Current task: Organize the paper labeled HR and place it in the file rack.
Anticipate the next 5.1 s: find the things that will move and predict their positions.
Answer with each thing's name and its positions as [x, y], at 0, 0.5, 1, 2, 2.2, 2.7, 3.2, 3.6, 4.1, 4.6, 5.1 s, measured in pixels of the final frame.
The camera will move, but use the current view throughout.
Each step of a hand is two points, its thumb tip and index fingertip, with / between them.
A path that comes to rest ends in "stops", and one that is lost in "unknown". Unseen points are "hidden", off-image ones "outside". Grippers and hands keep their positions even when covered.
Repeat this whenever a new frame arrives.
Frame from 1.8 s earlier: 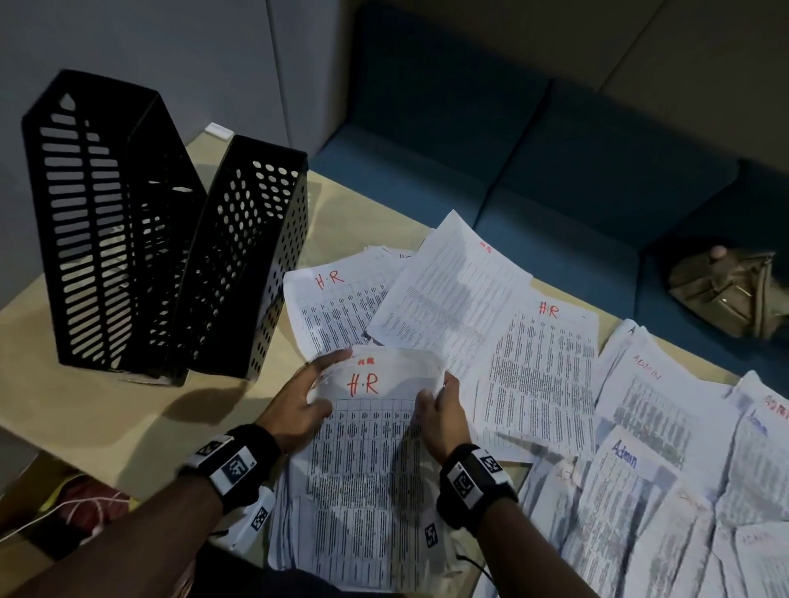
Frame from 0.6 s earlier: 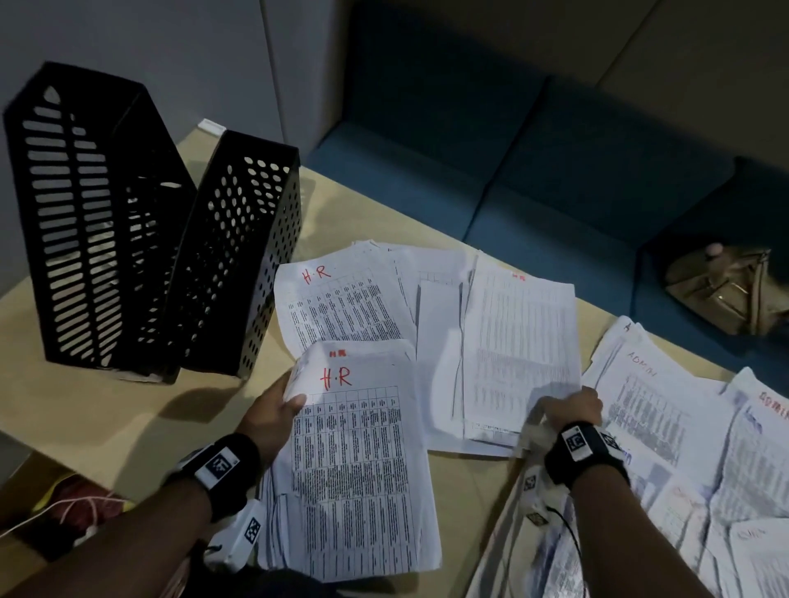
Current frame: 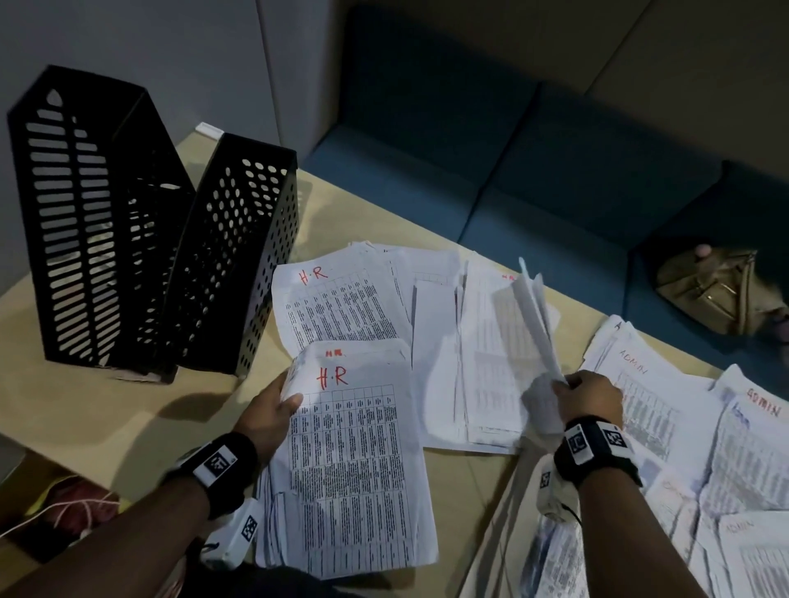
stack of HR papers: [355, 459] [352, 459] [353, 464] [348, 462] [353, 461] [354, 459] [347, 452] [345, 444] [347, 444] [344, 450] [371, 450]
HR sheets with faint table: [512, 354] [512, 357] [361, 452] [353, 459] [355, 461] [357, 458] [351, 451] [346, 443] [348, 444] hidden hidden
HR sheets with dense table: [482, 350] [482, 350] [482, 350] [482, 350] [482, 350] [473, 345] [406, 333] [471, 378] [476, 348] [385, 421] [374, 448]
left hand: [300, 393]/[299, 365] [299, 393]/[297, 369] [319, 399]/[309, 374] [305, 402]/[307, 396] [324, 397]/[324, 372] [322, 381]/[313, 343] [302, 388]/[298, 391] [296, 386]/[293, 368] [297, 385]/[293, 369] [322, 367]/[315, 362] [319, 407]/[327, 381]
right hand: [558, 380]/[563, 389] [542, 413]/[544, 384] [403, 483]/[410, 418] [435, 337]/[437, 314] [413, 358]/[402, 340] [474, 364]/[498, 358] [451, 368]/[468, 353] [504, 399]/[523, 394] [526, 355]/[530, 364] [425, 418]/[437, 400] [419, 356]/[435, 324]

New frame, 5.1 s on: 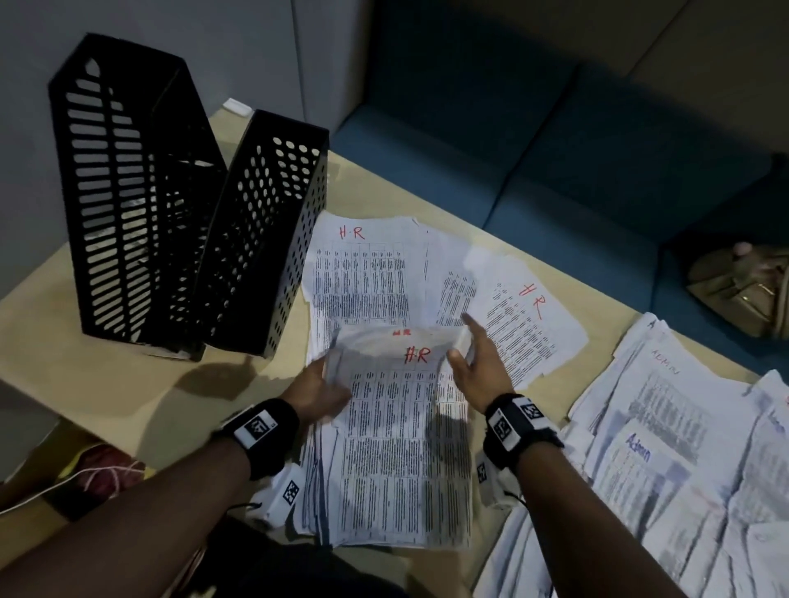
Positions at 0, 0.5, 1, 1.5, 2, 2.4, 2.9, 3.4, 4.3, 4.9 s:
stack of HR papers: [394, 438] [383, 450] [375, 455] [376, 441] [373, 451] [378, 440] [378, 442] [380, 441] [365, 461] [377, 438]
HR sheets with dense table: [402, 438] [390, 451] [380, 452] [382, 439] hidden hidden hidden hidden hidden hidden
sheets with red H·R heading: [361, 281] [361, 281] [357, 282] [479, 214] [385, 407] [388, 428] [385, 424] [387, 426] hidden hidden
sheets with small HR heading: [454, 286] [454, 286] [454, 286] [454, 286] [454, 286] [454, 286] [454, 286] [399, 275] [428, 374] [396, 414]
sheet with large H.R heading: [524, 330] [524, 330] [524, 330] [524, 330] [524, 330] [524, 330] [524, 330] [524, 330] [524, 330] [493, 301]
left hand: [344, 393]/[352, 367] [369, 371]/[356, 325] [326, 369]/[323, 362] [327, 365]/[324, 356] [331, 347]/[326, 337] [339, 377]/[331, 326] [349, 370]/[351, 330] [339, 369]/[352, 334] [343, 337]/[335, 316] [344, 380]/[335, 339]
right hand: [446, 347]/[463, 314] [429, 344]/[433, 343] [403, 327]/[437, 310] [533, 263]/[543, 253] [454, 417]/[452, 385] [443, 352]/[472, 332] [419, 345]/[427, 321] [437, 313]/[461, 311] [474, 382]/[483, 370] [476, 361]/[524, 353]

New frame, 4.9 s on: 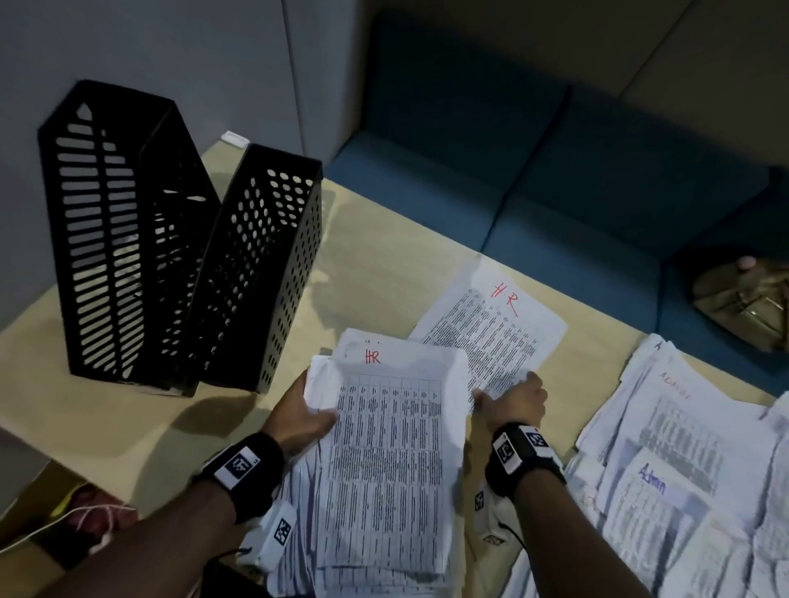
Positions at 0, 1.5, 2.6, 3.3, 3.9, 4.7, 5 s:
stack of HR papers: [376, 475] [392, 453] [384, 494] [393, 491] [401, 482] [479, 377] [481, 358]
sheet with large H.R heading: [487, 339] [418, 435] [404, 486] [401, 515] [412, 514] [505, 434] [504, 415]
left hand: [340, 413]/[332, 370] [361, 399]/[348, 363] [375, 392]/[367, 362] [368, 412]/[345, 376] [379, 414]/[367, 388] [407, 374]/[413, 343] [411, 352]/[420, 327]
right hand: [477, 390]/[527, 380] [442, 450]/[475, 476] [400, 403]/[408, 373] [453, 437]/[459, 427] [452, 408]/[466, 401] [504, 388]/[525, 359] [500, 353]/[535, 332]

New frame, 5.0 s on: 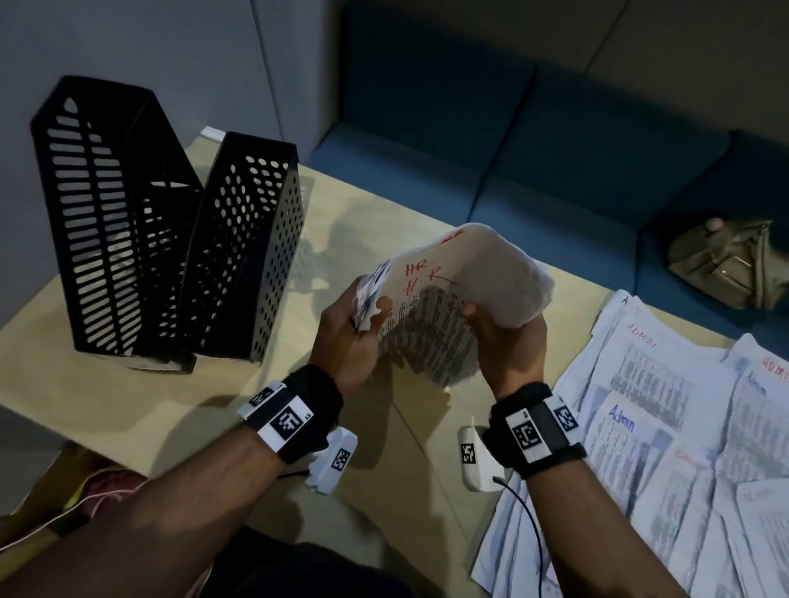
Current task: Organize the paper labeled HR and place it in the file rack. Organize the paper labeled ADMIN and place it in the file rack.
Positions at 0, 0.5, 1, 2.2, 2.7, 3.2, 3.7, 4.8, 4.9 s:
stack of HR papers: [446, 302] [437, 314] [348, 223] [286, 156] [288, 205] [261, 192] [238, 234] stops
sheet with large H.R heading: [444, 314] [423, 328] [281, 249] hidden hidden hidden hidden hidden hidden
stack of ADMIN papers: hidden hidden hidden hidden hidden hidden [788, 556] outside outside
left hand: [385, 304]/[389, 278] [365, 310]/[376, 289] [199, 257]/[198, 238] [109, 232]/[106, 194] [206, 258]/[201, 228] [232, 251]/[187, 227] [363, 311]/[353, 273] [642, 528]/[650, 516] [657, 538]/[658, 521]
right hand: [467, 302]/[499, 284] [453, 306]/[464, 306] [328, 225]/[329, 223] [276, 302]/[247, 273] [273, 314]/[253, 282] [279, 312]/[255, 289] [396, 340]/[387, 322] [700, 568]/[713, 542] [670, 554]/[676, 521]

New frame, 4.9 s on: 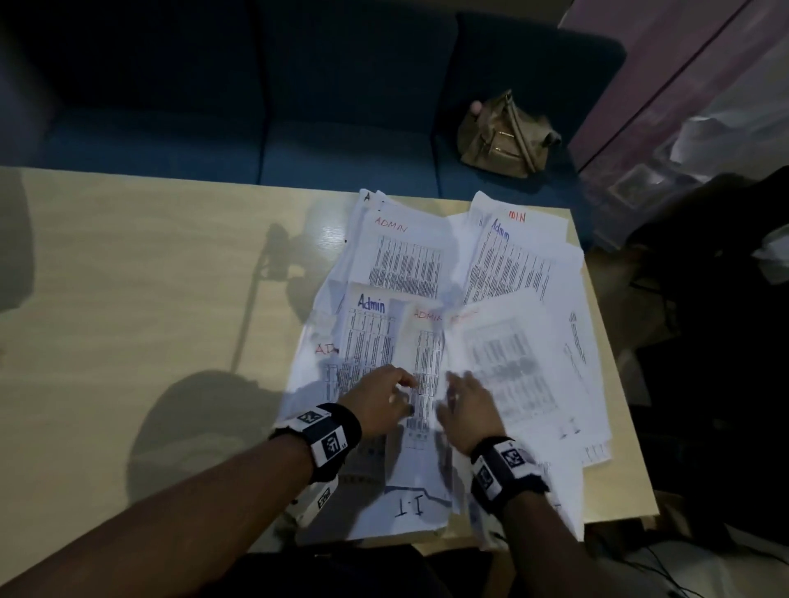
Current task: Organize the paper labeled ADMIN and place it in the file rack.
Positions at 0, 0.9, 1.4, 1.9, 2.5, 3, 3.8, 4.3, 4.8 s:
stack of ADMIN papers: [512, 376] [431, 390] [382, 386] [401, 405] [400, 392] [388, 383] [380, 394] [376, 391] [370, 376]
sheet with blue Admin heading: [515, 265] [504, 295] [485, 306] [408, 370] [384, 390] [367, 388] [360, 388] [361, 388] [354, 374]
sheets with bold red ADMIN heading: hidden hidden hidden [521, 354] [511, 358] [505, 366] [538, 372] [535, 363] [549, 298]
left hand: [409, 395]/[415, 380] [383, 372]/[373, 358] [331, 373]/[335, 354] [362, 343]/[343, 334] [347, 375]/[336, 348] [326, 373]/[321, 351] [318, 375]/[315, 352] [317, 374]/[312, 352] [316, 361]/[310, 339]
right hand: [439, 401]/[447, 373] [514, 336]/[547, 353] [499, 356]/[499, 354] [457, 401]/[456, 394] [484, 367]/[493, 351] [533, 373]/[565, 373] [566, 383]/[579, 383] [581, 342]/[586, 341] [605, 306]/[603, 310]

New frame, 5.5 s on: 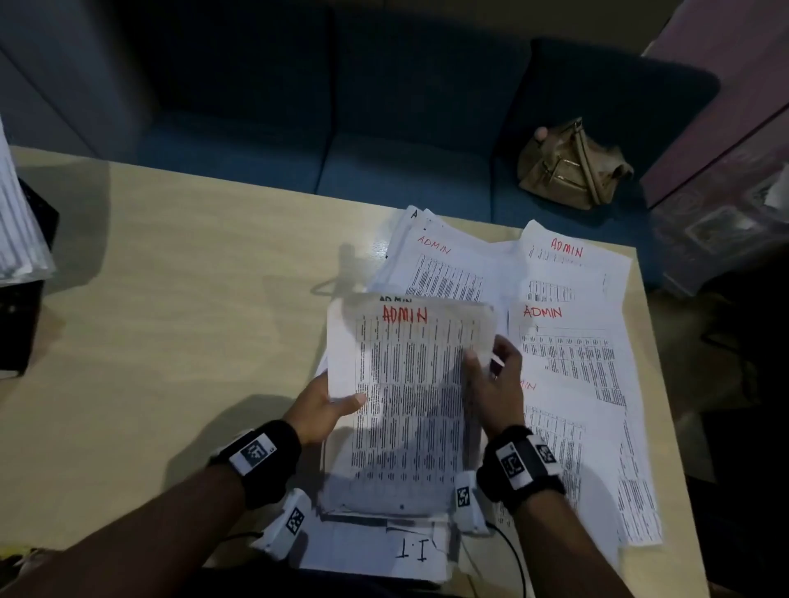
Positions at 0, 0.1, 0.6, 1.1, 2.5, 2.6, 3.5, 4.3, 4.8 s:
stack of ADMIN papers: [401, 413] [399, 423] [383, 455] [391, 462] [407, 434] [399, 436] [395, 460] [390, 456] [375, 451]
sheets with bold red ADMIN heading: [407, 404] [403, 420] [388, 454] [398, 461] hidden hidden hidden hidden hidden
sheets marked ADMIN and I.T: [565, 450] [565, 450] [565, 450] [536, 482] [426, 416] [409, 421] [399, 454] [393, 451] [376, 447]
left hand: [366, 395]/[363, 369] [371, 409]/[369, 384] [357, 364]/[364, 348] [361, 383]/[350, 344] [378, 347]/[376, 329] [385, 363]/[372, 328] [381, 372]/[413, 345] [357, 397]/[354, 374] [337, 386]/[338, 368]
right hand: [465, 352]/[490, 341] [468, 343]/[485, 331] [446, 351]/[438, 337] [575, 458]/[631, 456] [476, 374]/[479, 377] [456, 381]/[463, 383] [446, 379]/[445, 356] [508, 399]/[549, 398] [469, 378]/[483, 376]

